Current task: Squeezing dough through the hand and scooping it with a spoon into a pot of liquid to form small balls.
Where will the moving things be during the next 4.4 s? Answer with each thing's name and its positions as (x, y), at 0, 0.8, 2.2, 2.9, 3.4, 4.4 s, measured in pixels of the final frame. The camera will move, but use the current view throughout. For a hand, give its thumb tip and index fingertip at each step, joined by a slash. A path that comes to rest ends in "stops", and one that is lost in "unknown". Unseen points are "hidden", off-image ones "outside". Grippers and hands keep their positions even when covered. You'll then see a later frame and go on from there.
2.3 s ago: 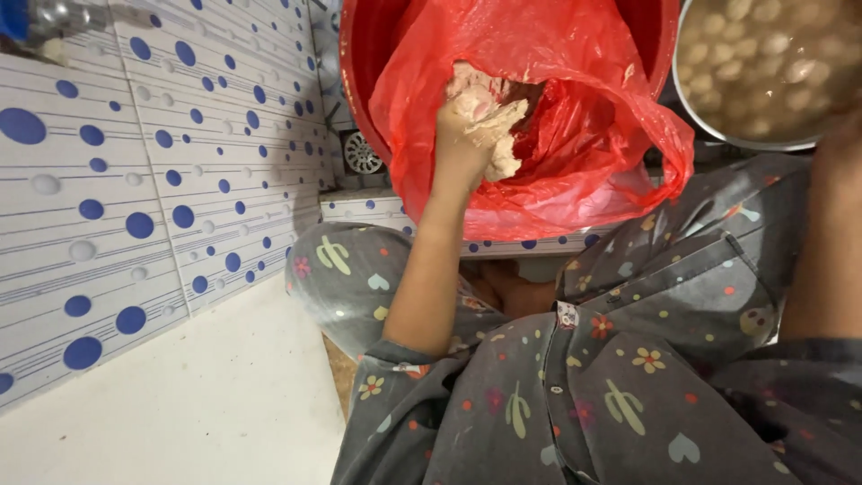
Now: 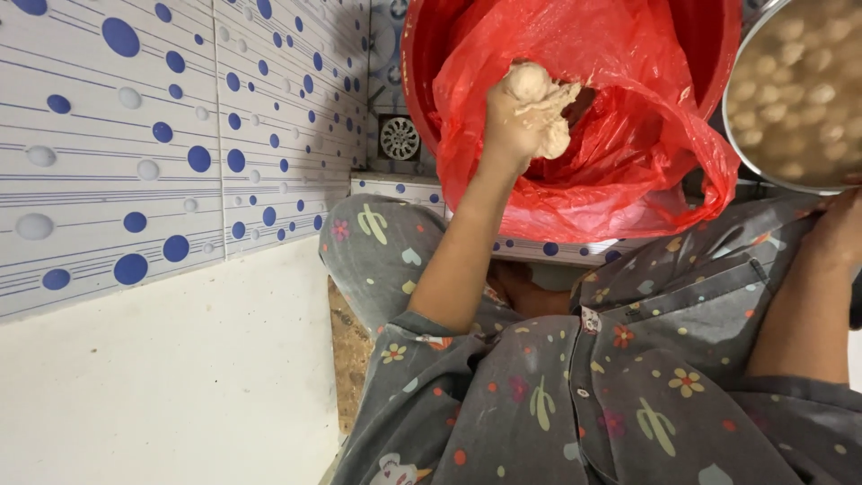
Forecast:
handful of beige dough: (541, 102) (546, 103) (553, 108) (555, 112) (564, 93) (577, 101)
left hand: (562, 93)/(552, 85) (565, 100)/(558, 77) (543, 68)/(570, 81) (578, 110)/(572, 93) (593, 72)/(590, 85) (601, 91)/(597, 81)
right hand: (847, 179)/(849, 170) (850, 179)/(846, 169) (847, 181)/(844, 169) (844, 173)/(844, 168) (855, 167)/(855, 159) (662, 140)/(647, 123)

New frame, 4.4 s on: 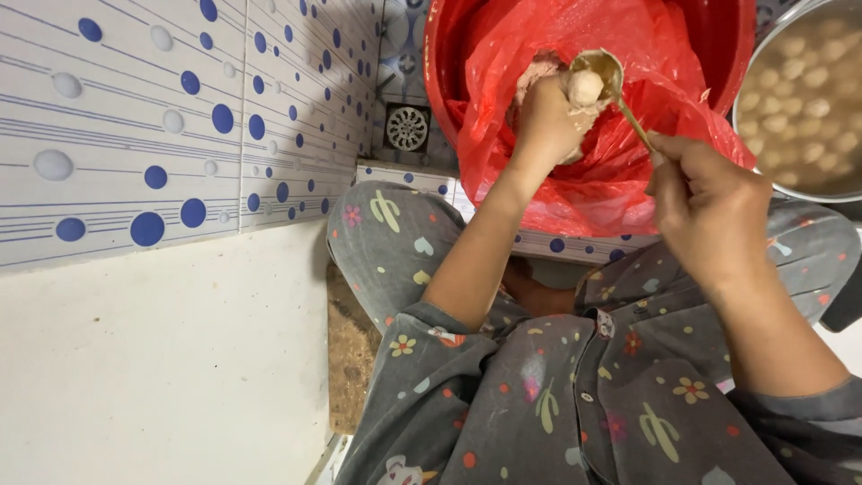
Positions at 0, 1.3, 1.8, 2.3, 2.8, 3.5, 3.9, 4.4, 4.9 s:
gold metal spoon: (620, 100) (847, 151) (593, 185) (625, 169) (828, 138) outside outside (859, 188) (847, 187)
handful of beige dough: (579, 116) (559, 111) (570, 126) (595, 120) (545, 105) (565, 106) (559, 106) (563, 104) (565, 100)
left hand: (603, 108)/(599, 98) (582, 100)/(571, 112) (581, 117)/(572, 100) (615, 112)/(623, 95) (554, 81)/(547, 82) (587, 81)/(558, 113) (596, 85)/(580, 90) (584, 115)/(544, 114) (576, 112)/(590, 87)
right hand: (665, 156)/(652, 139) (859, 207)/(836, 190) (635, 211)/(623, 203) (660, 191)/(645, 187) (820, 187)/(802, 184) (856, 206)/(830, 213) (851, 200)/(830, 198) (854, 204)/(815, 204) (842, 197)/(813, 198)

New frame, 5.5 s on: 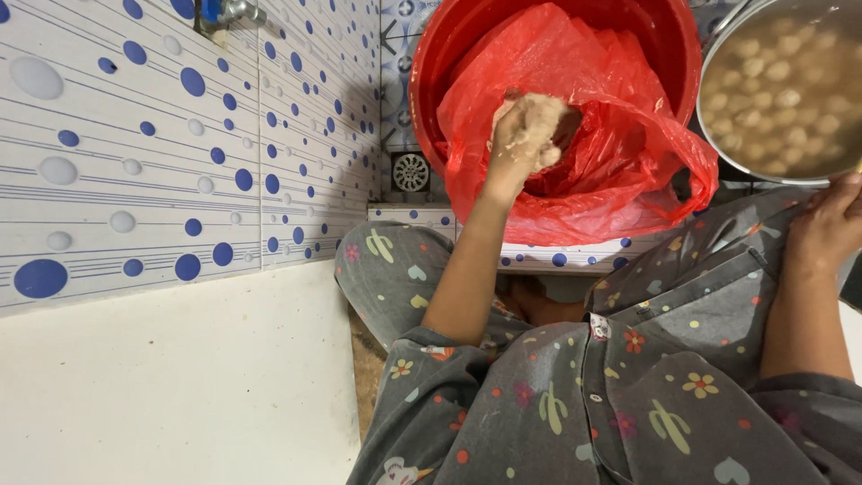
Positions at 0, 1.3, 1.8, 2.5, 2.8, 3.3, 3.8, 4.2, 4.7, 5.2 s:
gold metal spoon: (859, 164) (649, 101) (573, 116) (763, 96) (851, 88) (786, 82) (566, 179) (556, 193) (581, 163) (547, 212)
handful of beige dough: (539, 124) (548, 135) (550, 144) (536, 134) (531, 137) (527, 144) (529, 160) (514, 157) (534, 162) (521, 154)
small dough ball: hidden (545, 119) (536, 117) (742, 71) (832, 75) hidden hidden hidden hidden hidden
left hand: (544, 106)/(551, 106) (588, 135)/(571, 115) (578, 131)/(566, 127) (555, 131)/(544, 140) (546, 134)/(542, 126) (530, 116)/(533, 102) (515, 101)/(519, 128) (476, 129)/(482, 137) (492, 111)/(532, 142) (516, 122)/(522, 140)
right hand: (861, 175)/(827, 181) (690, 147)/(688, 131) (620, 161)/(609, 143) (786, 136)/(783, 140) outside/(861, 112) (809, 131)/(798, 141) (598, 206)/(587, 197) (586, 226)/(575, 214) (625, 222)/(609, 204) (595, 259)/(581, 248)

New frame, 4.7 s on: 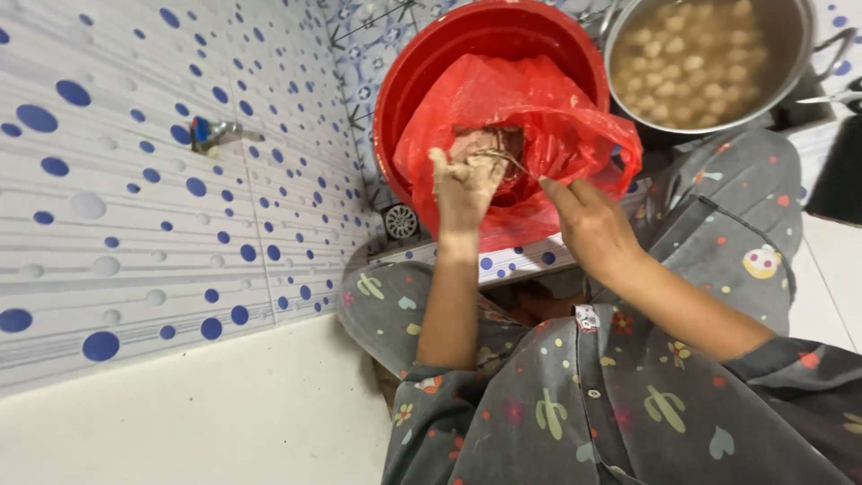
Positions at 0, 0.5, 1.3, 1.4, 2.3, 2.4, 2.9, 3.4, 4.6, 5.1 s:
gold metal spoon: (512, 162) (495, 208) (632, 109) (661, 106) (737, 73) stops
handful of beige dough: (474, 172) (469, 172) (465, 166) (468, 167) (454, 162) (453, 163) (466, 156) (464, 160) (468, 157) (475, 161)
left hand: (429, 144)/(463, 156) (457, 147)/(465, 160) (477, 153)/(460, 166) (485, 159)/(469, 169) (470, 153)/(465, 156) (473, 153)/(470, 149) (479, 140)/(476, 134) (493, 152)/(481, 160) (462, 144)/(477, 142) (503, 156)/(496, 153)
right hand: (566, 199)/(548, 188) (548, 236)/(534, 230) (668, 144)/(661, 133) (692, 140)/(683, 131) (753, 112)/(743, 105) (752, 112)/(741, 104) (750, 112)/(739, 104) (754, 110)/(749, 104) stops

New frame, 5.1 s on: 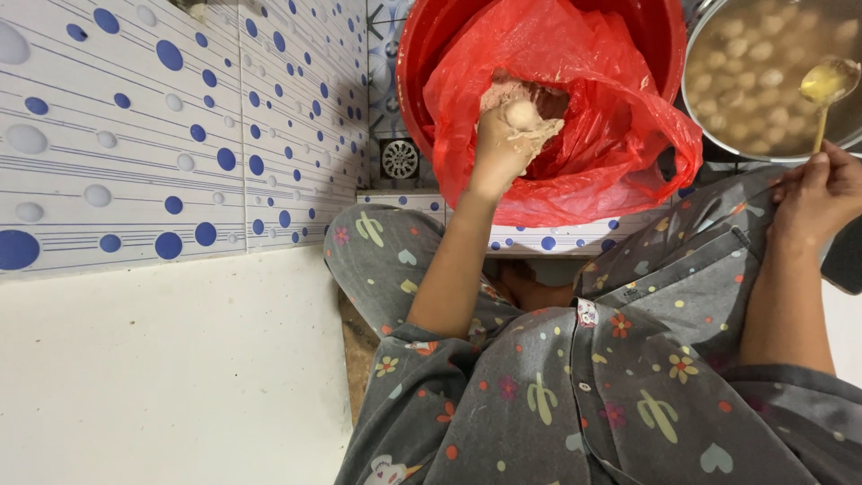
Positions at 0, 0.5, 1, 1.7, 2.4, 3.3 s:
gold metal spoon: (824, 105) (761, 71) (571, 90) (562, 135) outside outside
handful of beige dough: (523, 124) (527, 112) (534, 127) (526, 140) (515, 136) (511, 137)
small dough ball: hidden hidden (529, 109) (534, 127) (859, 51) hidden
left hand: (556, 128)/(550, 121) (561, 105)/(549, 105) (565, 127)/(551, 125) (534, 138)/(540, 140) (532, 129)/(524, 138) (507, 106)/(515, 100)
right hand: (823, 158)/(820, 144) (779, 134)/(778, 122) (640, 142)/(618, 119) (606, 164)/(593, 158) outside outside

